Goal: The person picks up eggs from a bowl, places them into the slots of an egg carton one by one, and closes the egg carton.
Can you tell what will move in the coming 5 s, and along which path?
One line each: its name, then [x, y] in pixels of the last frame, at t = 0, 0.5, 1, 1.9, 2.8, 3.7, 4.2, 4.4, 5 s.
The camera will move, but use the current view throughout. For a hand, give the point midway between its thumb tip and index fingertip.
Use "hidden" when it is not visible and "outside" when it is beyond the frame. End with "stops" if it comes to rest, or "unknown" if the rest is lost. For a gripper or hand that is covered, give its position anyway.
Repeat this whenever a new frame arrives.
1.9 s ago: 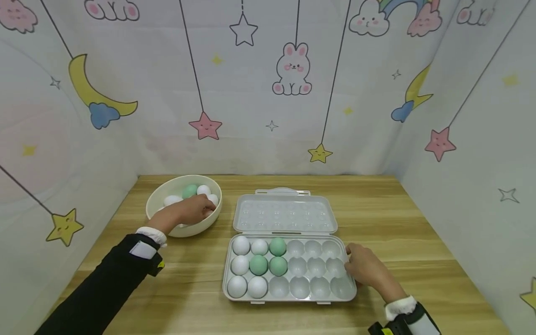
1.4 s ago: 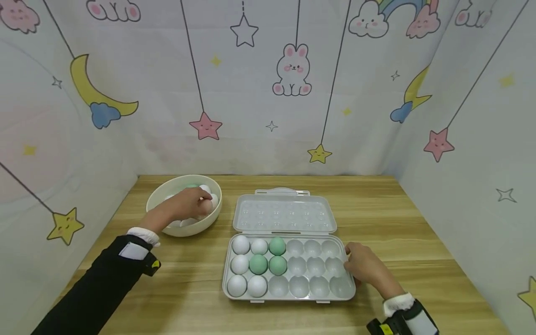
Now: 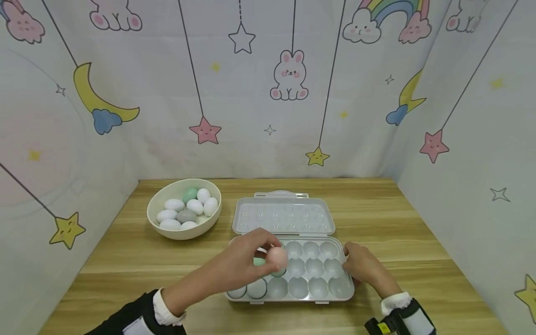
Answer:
pink egg: [277, 258] [280, 281] [278, 286] stops
left hand: [275, 257] [278, 277] [276, 282] [275, 285] [246, 229] [204, 194] [209, 199] [212, 200] [214, 203]

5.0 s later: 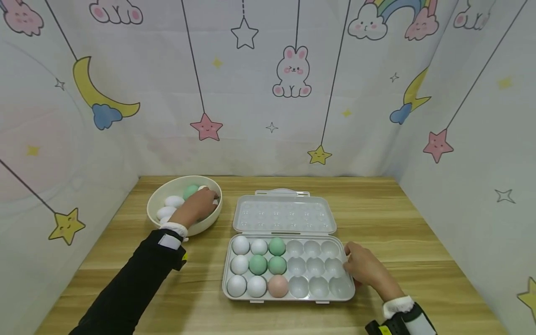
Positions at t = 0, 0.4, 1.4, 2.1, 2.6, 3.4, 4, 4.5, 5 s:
white egg: [214, 201] [214, 203] [214, 183] [287, 206] [297, 236] [297, 247] [296, 246] [292, 243] [292, 243]
left hand: [215, 200] [214, 202] [215, 181] [288, 206] [297, 236] [295, 245] [293, 242] [286, 232] [258, 214]

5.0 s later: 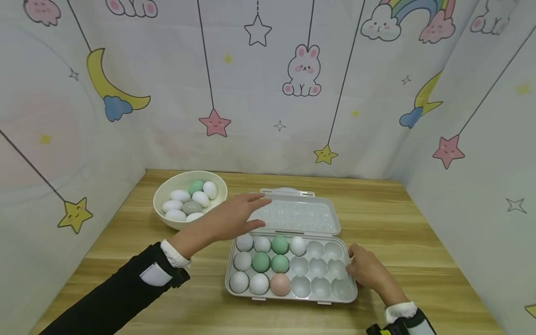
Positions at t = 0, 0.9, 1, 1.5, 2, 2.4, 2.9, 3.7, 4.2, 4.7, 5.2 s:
white egg: [210, 190] [210, 190] [210, 190] [210, 190] [212, 185] [212, 186] [215, 185] [211, 178] [236, 184] [280, 219] [298, 248]
left hand: [264, 212] [212, 172] [209, 170] [209, 177] [211, 182] [210, 181] [212, 182] [211, 176] [236, 184] [281, 221] [295, 248]

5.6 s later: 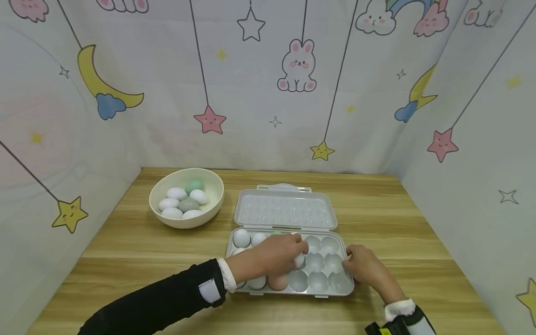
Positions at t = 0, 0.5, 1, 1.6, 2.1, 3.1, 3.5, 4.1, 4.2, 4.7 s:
white egg: [198, 196] [198, 196] [198, 196] [198, 196] [198, 196] [198, 196] [205, 198] [209, 197] stops
left hand: [295, 257] [296, 257] [296, 257] [286, 245] [247, 213] [205, 191] [208, 198] [210, 197] [210, 197] [213, 192]

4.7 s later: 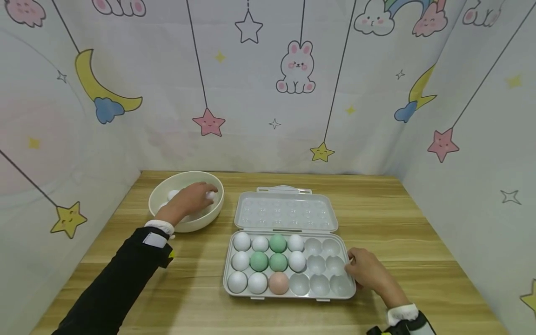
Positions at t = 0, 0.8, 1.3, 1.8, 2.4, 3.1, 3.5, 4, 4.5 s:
white egg: [211, 197] [210, 169] [249, 188] [285, 242] [301, 278] [301, 285] stops
left hand: [212, 195] [214, 166] [252, 187] [287, 238] [302, 277] [301, 281] [300, 278] [288, 268] [262, 250]

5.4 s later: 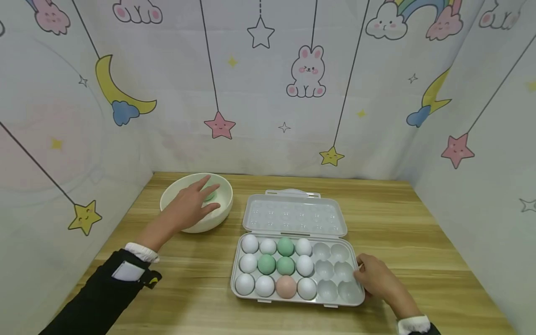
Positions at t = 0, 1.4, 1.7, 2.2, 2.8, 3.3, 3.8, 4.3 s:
green egg: [208, 195] [208, 190] [208, 190] [211, 186] [235, 180] [288, 202] [317, 226] [321, 238]
left hand: [216, 194] [209, 192] [208, 192] [211, 187] [236, 177] [288, 200] [316, 224] [322, 237]

